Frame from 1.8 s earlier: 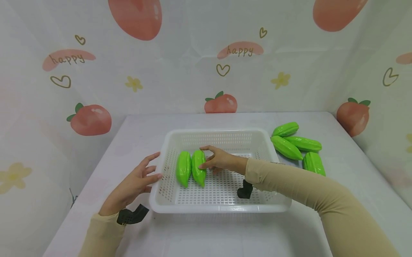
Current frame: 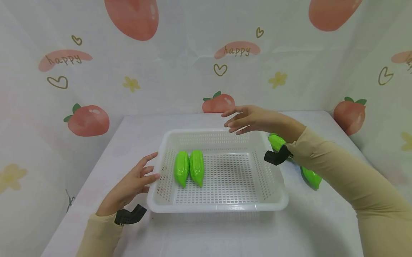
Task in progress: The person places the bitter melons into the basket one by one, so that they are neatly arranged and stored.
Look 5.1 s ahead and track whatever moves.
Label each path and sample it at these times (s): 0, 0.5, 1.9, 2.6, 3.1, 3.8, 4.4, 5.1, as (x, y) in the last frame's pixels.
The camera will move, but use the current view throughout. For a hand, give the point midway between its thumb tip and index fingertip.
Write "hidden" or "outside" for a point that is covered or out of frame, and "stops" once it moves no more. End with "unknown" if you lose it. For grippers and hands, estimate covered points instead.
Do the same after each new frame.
green bitter melon: (311, 176) (311, 176) (311, 176) (311, 176) (309, 169) (312, 166) (314, 147) (293, 125)
right hand: (225, 121) (257, 108) (315, 135) (312, 155) (312, 157) (315, 155) (319, 134) (303, 113)

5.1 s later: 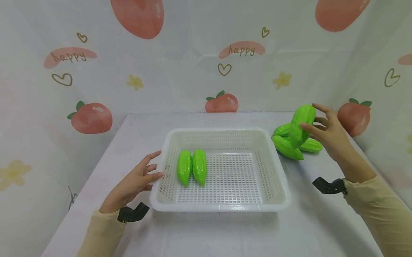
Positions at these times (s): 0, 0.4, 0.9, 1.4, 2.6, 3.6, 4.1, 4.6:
green bitter melon: (301, 126) (285, 122) (260, 122) (232, 129) (216, 158) (214, 165) stops
right hand: (308, 114) (289, 109) (262, 107) (234, 116) (212, 147) (209, 154) stops

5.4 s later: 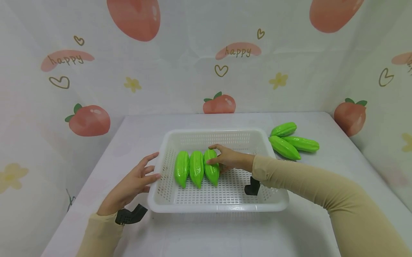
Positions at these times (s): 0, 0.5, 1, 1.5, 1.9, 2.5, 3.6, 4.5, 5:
right hand: (205, 155) (205, 155) (206, 154) (207, 152) (208, 151) (215, 141) (270, 107) (311, 117) (320, 126)

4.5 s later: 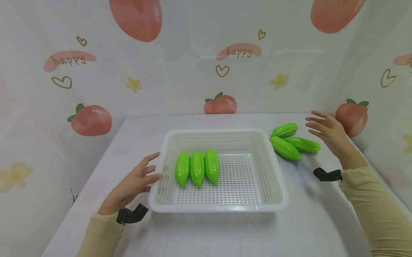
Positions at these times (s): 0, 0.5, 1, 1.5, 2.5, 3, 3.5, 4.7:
green bitter melon: (303, 145) (303, 145) (303, 145) (303, 145) (303, 142) (307, 138) (310, 132) (292, 110)
right hand: (312, 118) (321, 126) (313, 134) (309, 142) (308, 143) (312, 138) (318, 129) (305, 104)

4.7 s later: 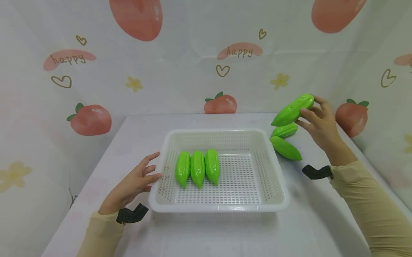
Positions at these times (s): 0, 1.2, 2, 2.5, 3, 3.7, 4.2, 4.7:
green bitter melon: (294, 110) (247, 122) (230, 139) (227, 154) (226, 161) (226, 165) stops
right hand: (306, 104) (250, 109) (231, 127) (225, 141) (223, 149) (222, 153) stops

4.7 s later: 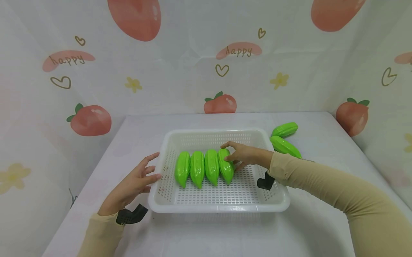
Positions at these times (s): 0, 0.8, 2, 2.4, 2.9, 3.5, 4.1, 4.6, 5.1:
right hand: (221, 154) (222, 154) (221, 155) (221, 155) (221, 155) (221, 152) (223, 143) (231, 128) (254, 107)

